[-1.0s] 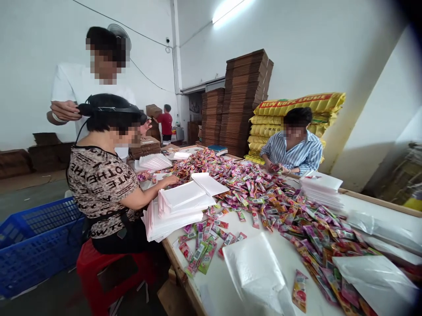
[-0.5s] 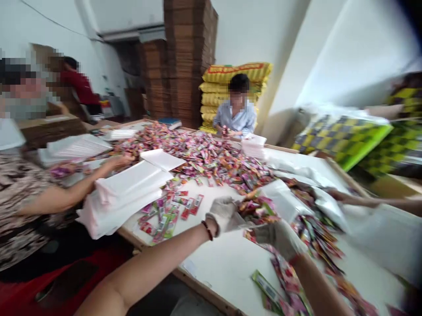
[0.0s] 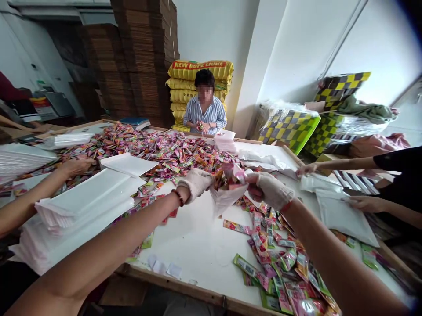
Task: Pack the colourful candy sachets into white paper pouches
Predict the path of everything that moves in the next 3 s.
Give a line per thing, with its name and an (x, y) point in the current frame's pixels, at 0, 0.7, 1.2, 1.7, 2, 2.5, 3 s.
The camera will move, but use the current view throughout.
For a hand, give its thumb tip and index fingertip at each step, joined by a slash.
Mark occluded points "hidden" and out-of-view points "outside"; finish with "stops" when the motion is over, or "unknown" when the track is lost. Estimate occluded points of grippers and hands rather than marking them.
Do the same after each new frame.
white paper pouch: (228, 193) (198, 221) (195, 227) (197, 246) (200, 237) (202, 232) (202, 222)
bunch of colourful candy sachets: (231, 176) (228, 249) hidden hidden hidden hidden hidden
left hand: (212, 180)/(209, 187) (217, 243)/(217, 242) (220, 254)/(223, 256) (215, 241)/(215, 225) (215, 243)/(218, 225) (211, 252)/(217, 235) (191, 241)/(187, 247)
right hand: (244, 182)/(251, 187) (242, 251)/(243, 261) unknown

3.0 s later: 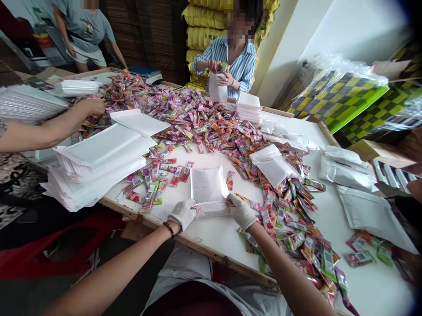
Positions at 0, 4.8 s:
left hand: (198, 207)/(194, 211) (210, 210)/(209, 188)
right hand: (227, 203)/(226, 202) (269, 232)/(280, 209)

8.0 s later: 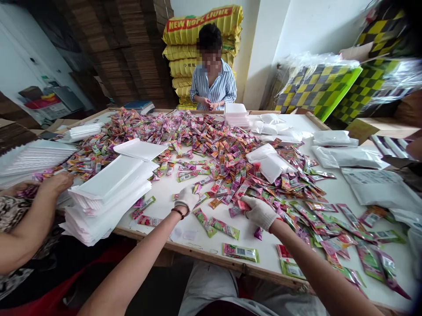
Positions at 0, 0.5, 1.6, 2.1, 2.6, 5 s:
bunch of colourful candy sachets: (243, 205) (238, 211) (300, 212) (258, 225) (253, 218) (251, 196)
small bunch of green candy sachets: hidden (203, 209) (217, 203) (242, 223) (212, 207) (197, 190)
left hand: (202, 195)/(198, 193) (198, 211)/(204, 202) (220, 210)/(219, 203) (238, 223)/(241, 222) (217, 214)/(213, 209) (201, 196)/(201, 189)
right hand: (244, 210)/(239, 201) (238, 220)/(234, 208) (286, 217)/(290, 212) (261, 238)/(257, 230) (260, 224)/(254, 213) (248, 205)/(247, 198)

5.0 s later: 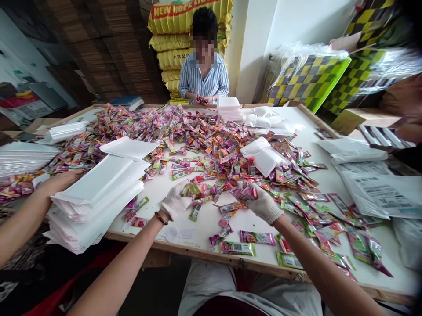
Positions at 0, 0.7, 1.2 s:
bunch of colourful candy sachets: (245, 192) (231, 206) (228, 214)
small bunch of green candy sachets: (191, 189) (195, 198) (195, 187)
left hand: (195, 195)/(195, 187) (192, 205)/(193, 193) (196, 195)/(194, 183)
right hand: (243, 201)/(242, 194) (237, 209)/(234, 202) (239, 217)/(233, 211)

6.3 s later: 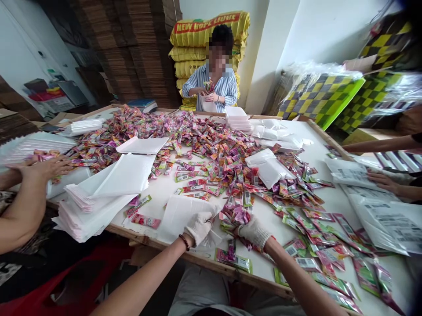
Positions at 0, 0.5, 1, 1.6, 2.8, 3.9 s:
white paper pouch: (187, 219) (188, 211) (189, 209) (191, 207) (220, 194) (229, 182)
bunch of colourful candy sachets: (237, 217) (233, 221) (228, 225) (226, 227) (230, 183) (247, 183)
left hand: (217, 218)/(215, 224) (222, 210)/(223, 218) (221, 216)/(223, 218) (220, 214)/(221, 217) unknown

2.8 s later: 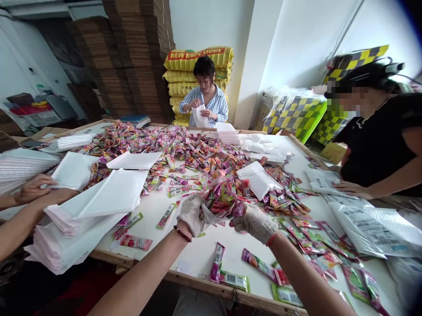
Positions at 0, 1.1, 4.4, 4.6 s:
white paper pouch: (214, 209) (223, 196) (225, 221) (225, 220)
bunch of colourful candy sachets: (224, 197) (239, 197) hidden hidden
right hand: (234, 209)/(233, 208) (249, 207)/(253, 210) (254, 265)/(243, 255) (252, 251)/(248, 253)

